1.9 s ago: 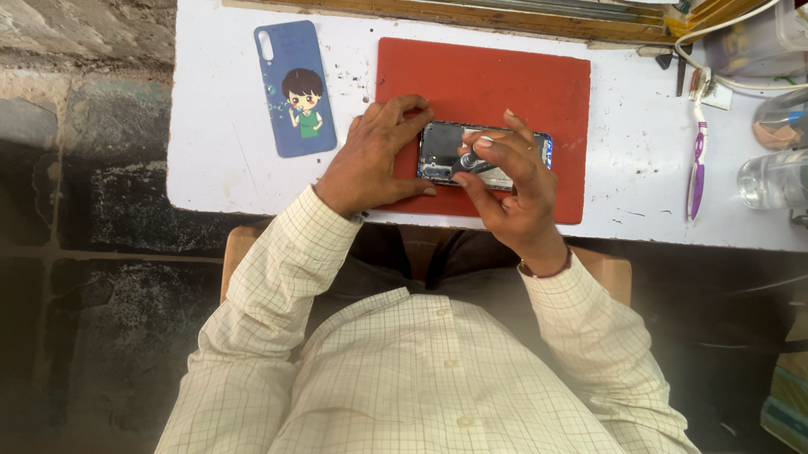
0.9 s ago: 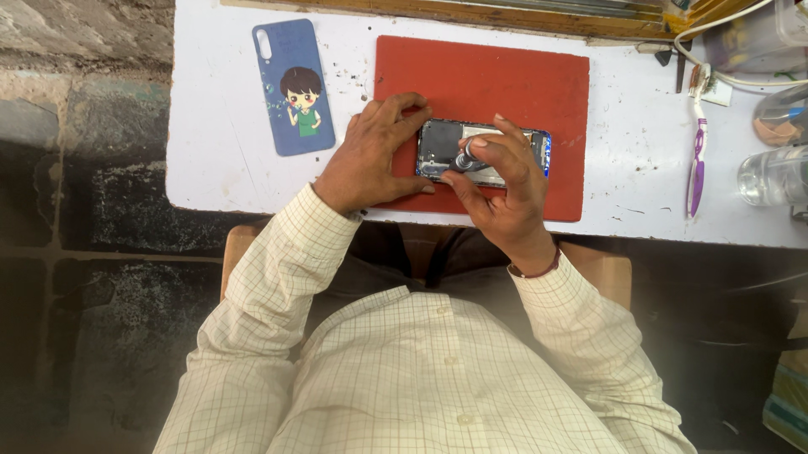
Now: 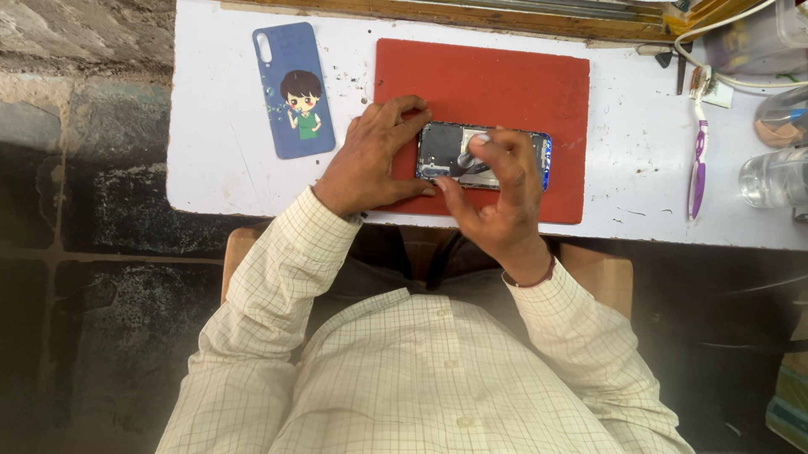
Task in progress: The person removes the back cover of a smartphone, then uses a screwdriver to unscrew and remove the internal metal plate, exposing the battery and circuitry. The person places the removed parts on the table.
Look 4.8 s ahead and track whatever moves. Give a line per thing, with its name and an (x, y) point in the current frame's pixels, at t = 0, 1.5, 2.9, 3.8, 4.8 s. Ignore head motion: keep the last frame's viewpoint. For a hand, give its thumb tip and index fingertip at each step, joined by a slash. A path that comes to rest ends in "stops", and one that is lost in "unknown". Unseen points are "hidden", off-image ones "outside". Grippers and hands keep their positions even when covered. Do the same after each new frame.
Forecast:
silver precision screwdriver: (468, 155) (477, 166) (429, 165) (441, 152) (436, 159)
left hand: (430, 199)/(428, 116) (359, 97)/(349, 101) (424, 192)/(426, 118) stops
right hand: (448, 176)/(481, 146) (464, 182)/(509, 152) (431, 180)/(436, 152) (426, 177)/(449, 133) (424, 177)/(438, 142)

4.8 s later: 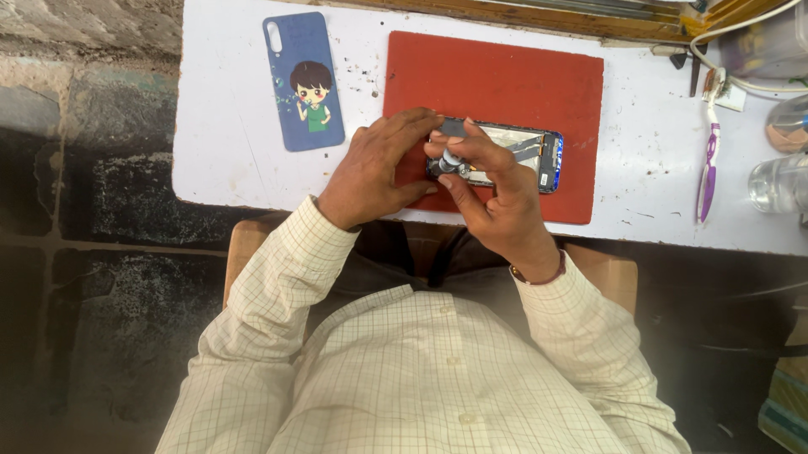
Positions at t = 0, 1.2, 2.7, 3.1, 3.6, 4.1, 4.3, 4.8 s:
silver precision screwdriver: (448, 160) (451, 165) (495, 160) (478, 164) (494, 165) (512, 170) (517, 171) (507, 172)
left hand: (432, 192)/(437, 120) (432, 193)/(438, 121) (434, 194)/(436, 132) (433, 194)/(432, 146) (437, 189)/(429, 172) (436, 178)/(432, 183) (435, 174)/(428, 179) (430, 167)/(426, 159)
right hand: (435, 178)/(452, 143) (448, 181)/(458, 154) (484, 173)/(534, 139) (470, 176)/(511, 145) (484, 177)/(538, 147) (505, 181)/(561, 153) (509, 184)/(566, 157) (497, 183)/(553, 157)

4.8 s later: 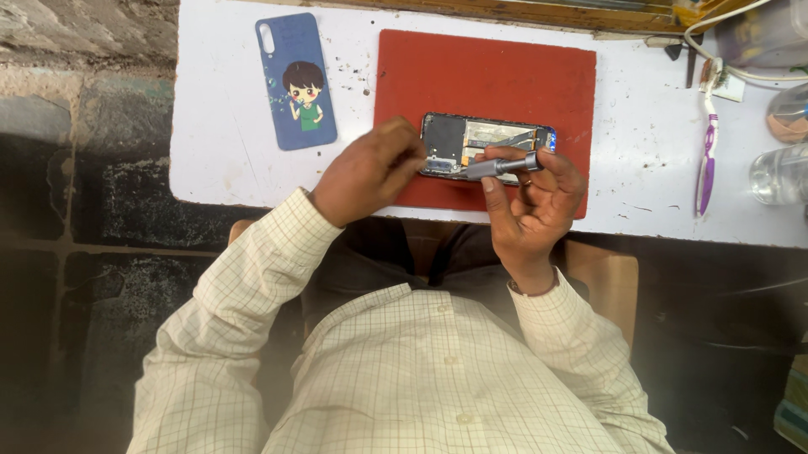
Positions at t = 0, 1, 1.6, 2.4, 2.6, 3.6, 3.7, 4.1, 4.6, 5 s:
silver precision screwdriver: (494, 168) (471, 161) (469, 161) (440, 151) (439, 153) (470, 149) (473, 148) (533, 139) (571, 145) (602, 160)
left hand: (420, 165)/(415, 158) (414, 160)/(412, 152) (413, 161)/(412, 153) (411, 160)/(413, 152) (410, 160)/(412, 151) (422, 171)/(420, 152) (427, 171)/(424, 154) (365, 98)/(357, 97) (381, 107)/(366, 80) (437, 196)/(425, 107)
right hand: (485, 179)/(538, 151) (463, 175)/(508, 148) (462, 175)/(505, 148) (425, 168)/(443, 131) (433, 168)/(443, 138) (462, 165)/(508, 130) (461, 165)/(513, 129) (519, 150)/(594, 130) (562, 144)/(611, 137) (586, 158)/(647, 146)

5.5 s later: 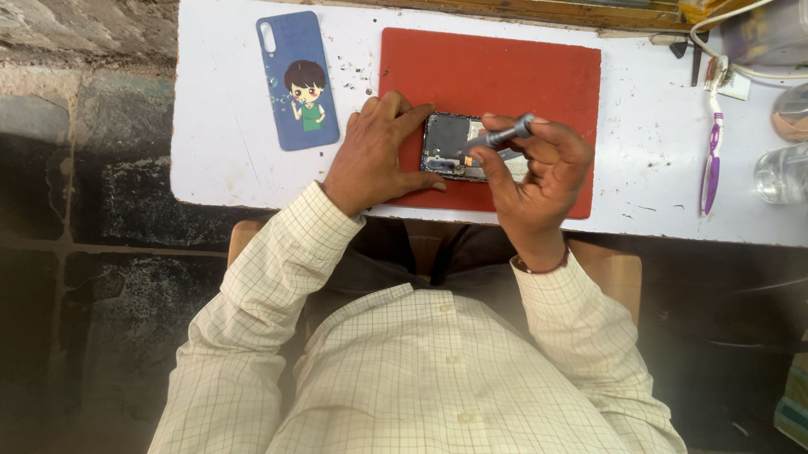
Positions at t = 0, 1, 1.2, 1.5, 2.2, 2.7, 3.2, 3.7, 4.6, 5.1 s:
silver precision screwdriver: (497, 136) (450, 126) (459, 120) (445, 120) stops
right hand: (478, 154)/(536, 125) (444, 145)/(457, 112) (448, 138)/(468, 102) (437, 143)/(454, 101) (432, 149)/(459, 110) (427, 145)/(451, 104) (441, 133)/(456, 92) (438, 140)/(456, 101) (433, 148)/(449, 97) (440, 136)/(456, 95)

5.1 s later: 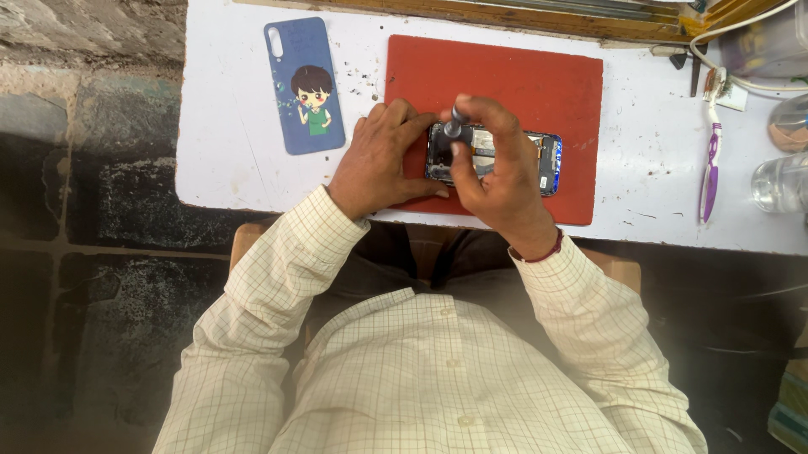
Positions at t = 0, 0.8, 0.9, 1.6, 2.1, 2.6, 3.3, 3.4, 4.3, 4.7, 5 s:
silver precision screwdriver: (453, 126) (483, 126) (485, 125) (477, 126) (456, 128) (452, 128) (461, 112) (459, 123) (489, 144) (540, 147) (566, 159)
opened smartphone: (494, 158) (493, 156) (492, 156) (491, 156) (491, 155) (491, 154) (478, 161) (475, 163) (492, 158) stops
left hand: (442, 198)/(435, 119) (436, 176)/(436, 123) (434, 174)/(435, 125) (435, 178)/(434, 126) (434, 176)/(433, 124) (426, 174)/(435, 123) (431, 175)/(430, 126) (431, 176)/(433, 123) (434, 183)/(434, 119) (440, 199)/(432, 116) (442, 197)/(440, 116)
right hand: (445, 142)/(462, 101) (467, 147)/(498, 107) (468, 145)/(502, 106) (462, 147)/(493, 106) (451, 148)/(463, 113) (429, 148)/(440, 112) (436, 126)/(458, 99) (439, 131)/(443, 109) (490, 156)/(499, 130) (544, 149)/(598, 107) (571, 162)/(643, 129)

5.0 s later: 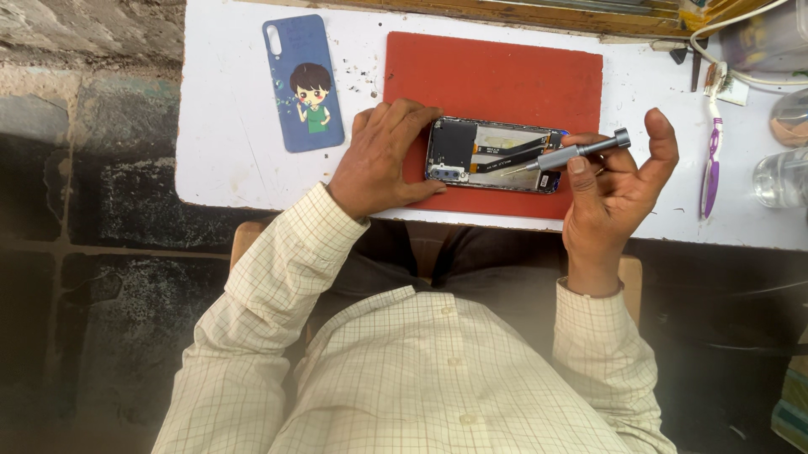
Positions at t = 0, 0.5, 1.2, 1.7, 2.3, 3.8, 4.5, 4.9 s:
silver precision screwdriver: (566, 155) (520, 157) (484, 146) (486, 146) (483, 146) (560, 158) (533, 177) (490, 186)
right hand: (571, 158)/(643, 125) (521, 167)/(576, 150) (483, 157)/(530, 136) (486, 158)/(534, 139) (483, 157)/(528, 138) (565, 159)/(622, 145) (535, 183)/(587, 171) (491, 197)/(539, 182)

